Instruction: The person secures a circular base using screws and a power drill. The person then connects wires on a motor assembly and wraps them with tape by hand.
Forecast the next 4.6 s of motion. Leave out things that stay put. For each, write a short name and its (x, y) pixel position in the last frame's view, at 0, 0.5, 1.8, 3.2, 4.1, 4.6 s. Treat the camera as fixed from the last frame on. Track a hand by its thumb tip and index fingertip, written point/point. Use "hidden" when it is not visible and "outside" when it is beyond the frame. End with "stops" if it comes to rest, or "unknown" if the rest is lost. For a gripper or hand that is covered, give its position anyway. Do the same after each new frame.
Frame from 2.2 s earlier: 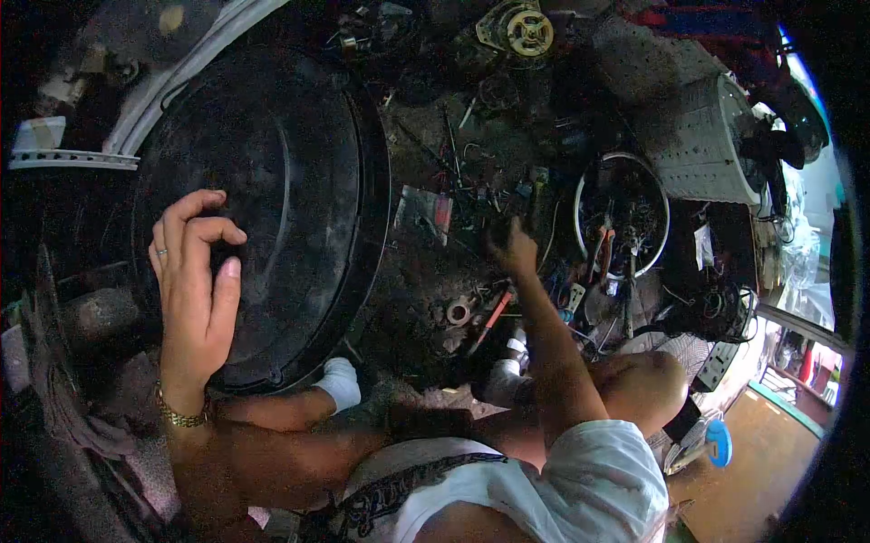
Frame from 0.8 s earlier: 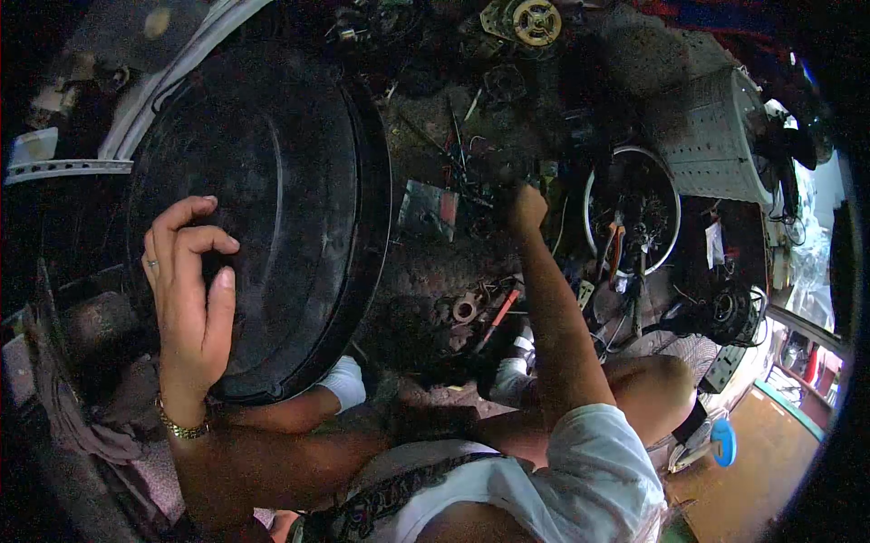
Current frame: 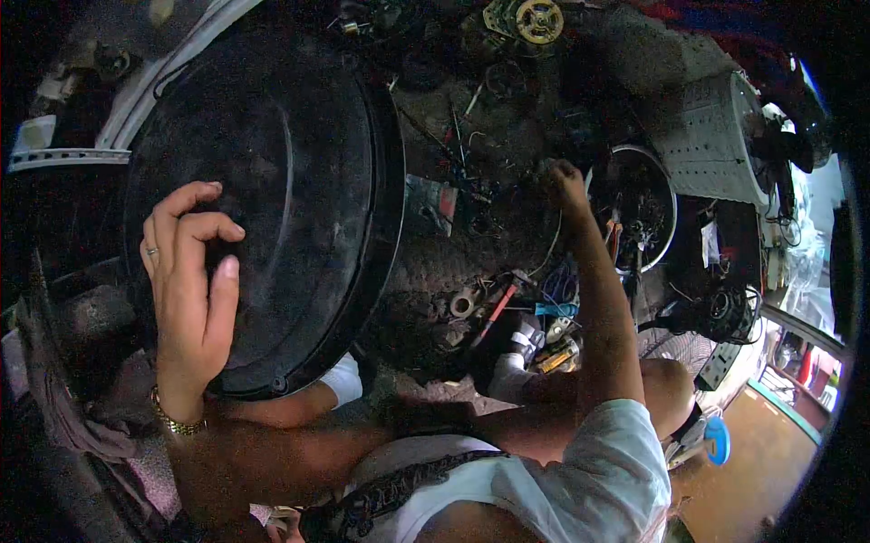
black circular base: (265, 214) (269, 222) (230, 250) (180, 299) (199, 314) (206, 320)
small silver screw: hidden hidden hidden (362, 367) (336, 399) (324, 405)
left hand: (222, 263)/(227, 229) (241, 267)/(242, 233) (243, 270)/(240, 241) (316, 416)/(299, 375) (328, 406)/(312, 389) (317, 408)/(301, 399)
right hand: (546, 169)/(544, 164) (511, 229)/(514, 219) (508, 227)/(513, 225) (365, 363)/(361, 360) (363, 392)/(348, 395) (453, 273)/(458, 268)

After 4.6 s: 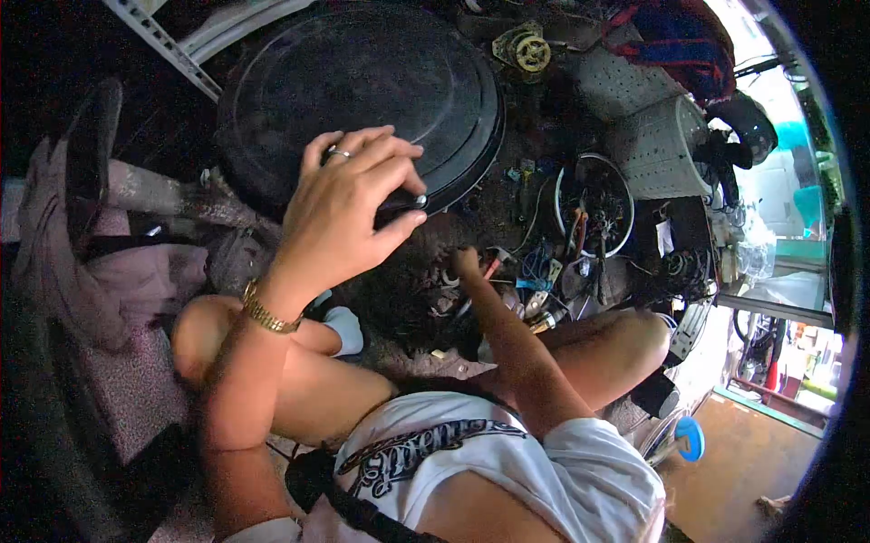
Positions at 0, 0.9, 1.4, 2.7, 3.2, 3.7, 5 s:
black circular base: (362, 111) (410, 106) (386, 108) (357, 127) (329, 115) (335, 109) (345, 102)
yellow and black power drill: (541, 323) (541, 323) hidden (693, 288) (639, 251) (615, 258) (584, 227)
small silver screw: (421, 200) (448, 190) (447, 191) (430, 203) (409, 206) (415, 210) (424, 210)
left hand: (409, 210)/(407, 190) (418, 201)/(416, 184) (423, 197)/(423, 178) (428, 201)/(421, 180) (420, 203)/(413, 182) (423, 210)/(420, 171) (431, 218)/(426, 186)
right hand: (449, 241)/(452, 239) (597, 249)/(599, 245) (590, 308)/(597, 302) (728, 292)/(724, 264) (658, 241)/(653, 200) (638, 248)/(627, 208) (628, 261)/(621, 191)

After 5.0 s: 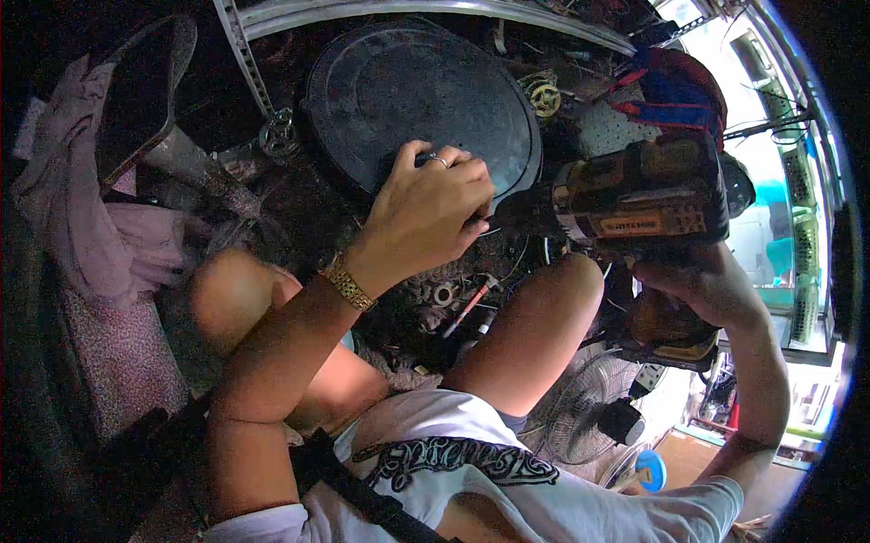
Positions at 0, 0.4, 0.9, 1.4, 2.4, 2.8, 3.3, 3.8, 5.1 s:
black circular base: (421, 115) (427, 115) (425, 126) (413, 106) (430, 121) (433, 113) (424, 116) (435, 130) (451, 183)
yellow and black power drill: (650, 231) (644, 218) (683, 199) (537, 289) (449, 325) stops
small silver screw: (485, 221) (482, 224) (490, 199) (498, 175) stops
left hand: (477, 230)/(479, 202) (474, 241)/(484, 198) (455, 234)/(479, 185) (451, 154)/(452, 106) (396, 110)/(395, 69) (397, 102)/(393, 65) (354, 68)/(363, 50) (356, 75)/(334, 43) (403, 96)/(396, 54)
right hand: (639, 273)/(633, 226) (632, 266)/(625, 214) (666, 220)/(663, 189) (521, 289)/(522, 263) (432, 250)/(432, 244) (449, 250)/(452, 244) (437, 253)/(441, 249) (564, 214)/(560, 212) (419, 58)/(425, 55)

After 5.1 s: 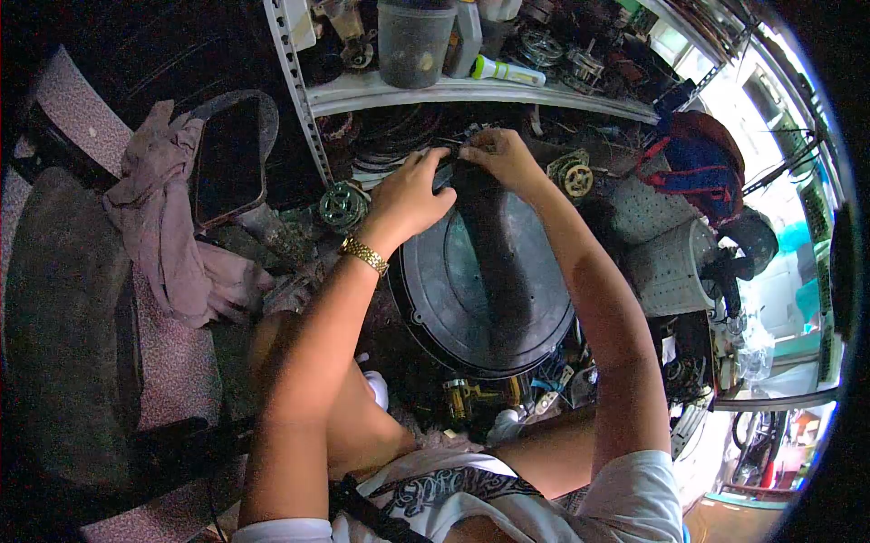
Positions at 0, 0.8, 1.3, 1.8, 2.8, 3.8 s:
black circular base: (483, 265) (493, 269) (469, 258) (455, 244) (481, 267) (486, 287)
yellow and black power drill: (478, 395) (478, 395) (478, 395) (478, 395) (660, 366) (595, 209)
small silver screw: (459, 151) (462, 158) (438, 148) (408, 134) (455, 162) (469, 177)
left hand: (445, 189)/(440, 151) (461, 169)/(452, 153) (437, 148)/(431, 140) (409, 133)/(408, 129) (456, 166)/(452, 155) (465, 183)/(465, 171)
right hand: (459, 155)/(464, 151) (464, 157)/(468, 153) (558, 341)/(556, 333) (501, 334)/(506, 328) (652, 357)/(664, 334) (592, 200)/(588, 184)

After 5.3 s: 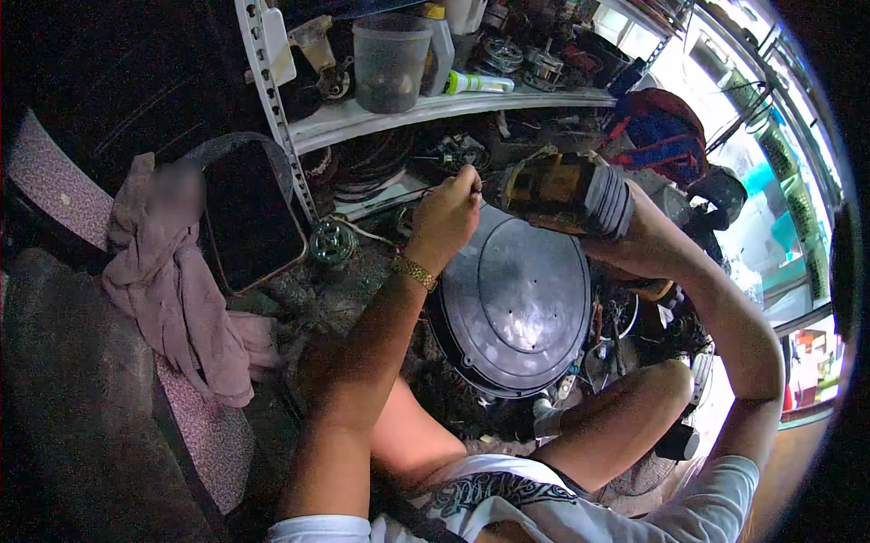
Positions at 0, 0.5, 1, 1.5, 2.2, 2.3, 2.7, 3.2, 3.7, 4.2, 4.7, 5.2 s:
black circular base: (510, 292) (510, 293) (510, 293) (508, 291) (468, 254) (470, 254) (464, 243) (473, 245) (478, 245) (478, 264) (455, 260) (476, 230)
yellow and black power drill: (585, 210) (602, 181) (598, 181) (595, 181) (568, 318) (564, 325) (557, 340) stops
left hand: (478, 196)/(474, 187) (477, 197)/(469, 186) (483, 204)/(469, 184) (479, 205)/(463, 179) (451, 223)/(447, 175) (451, 223)/(448, 178) (441, 215)/(443, 181) (463, 231)/(464, 190) (468, 235)/(469, 195) (465, 246)/(471, 204) (427, 236)/(431, 198) (443, 216)/(443, 181)
right hand: (583, 241)/(571, 166) (586, 198)/(569, 177) (577, 195)/(560, 175) (565, 195)/(548, 171) (565, 308)/(571, 303) (559, 321)/(565, 316) (535, 328)/(539, 322) (496, 340)/(498, 327) (503, 326)/(504, 319) (573, 241)/(570, 240) (582, 246)/(580, 241) (506, 236)/(506, 234)

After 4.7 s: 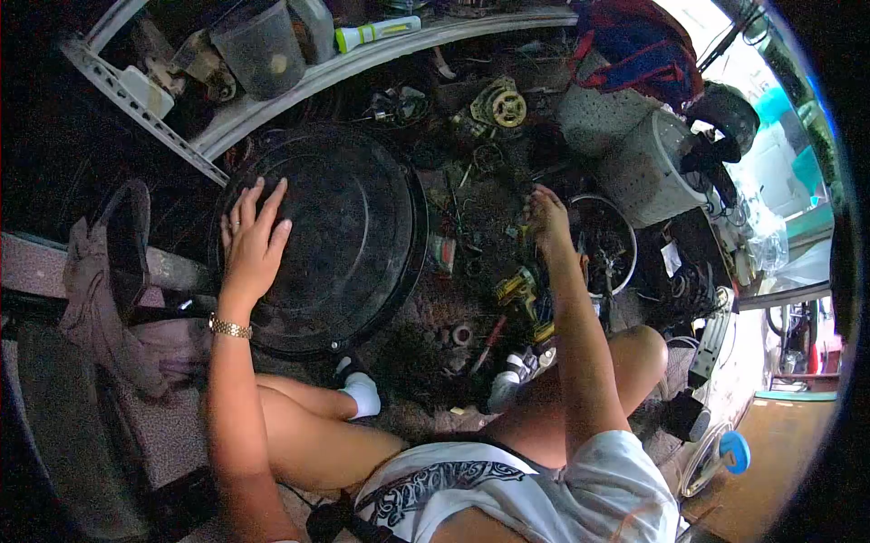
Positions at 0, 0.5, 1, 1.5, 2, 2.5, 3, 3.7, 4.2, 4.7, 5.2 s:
black circular base: (324, 242) (344, 203) (344, 181) (337, 193) (332, 210) (318, 217) (327, 219) (339, 222) (353, 224) (362, 221) (333, 232)
small silver screw: hidden hidden hidden (458, 129) (436, 143) (420, 142) (421, 140) hidden hidden hidden hidden
left hand: (286, 223)/(282, 183) (298, 199)/(298, 159) (301, 185)/(297, 150) (310, 189)/(306, 149) (311, 199)/(306, 156) (374, 174)/(363, 140) (421, 158)/(408, 133) (444, 160)/(435, 144) (467, 159)/(452, 157) (468, 158)/(458, 150) (461, 163)/(454, 153)
right hand: (535, 191)/(532, 185) (469, 186)/(470, 183) (462, 188)/(466, 186) (456, 127)/(455, 137) (427, 137)/(440, 147) (416, 140)/(425, 154) (422, 143)/(429, 145) (413, 85)/(406, 81) (250, 247)/(247, 238) (258, 244)/(252, 235) (250, 246)/(245, 233)

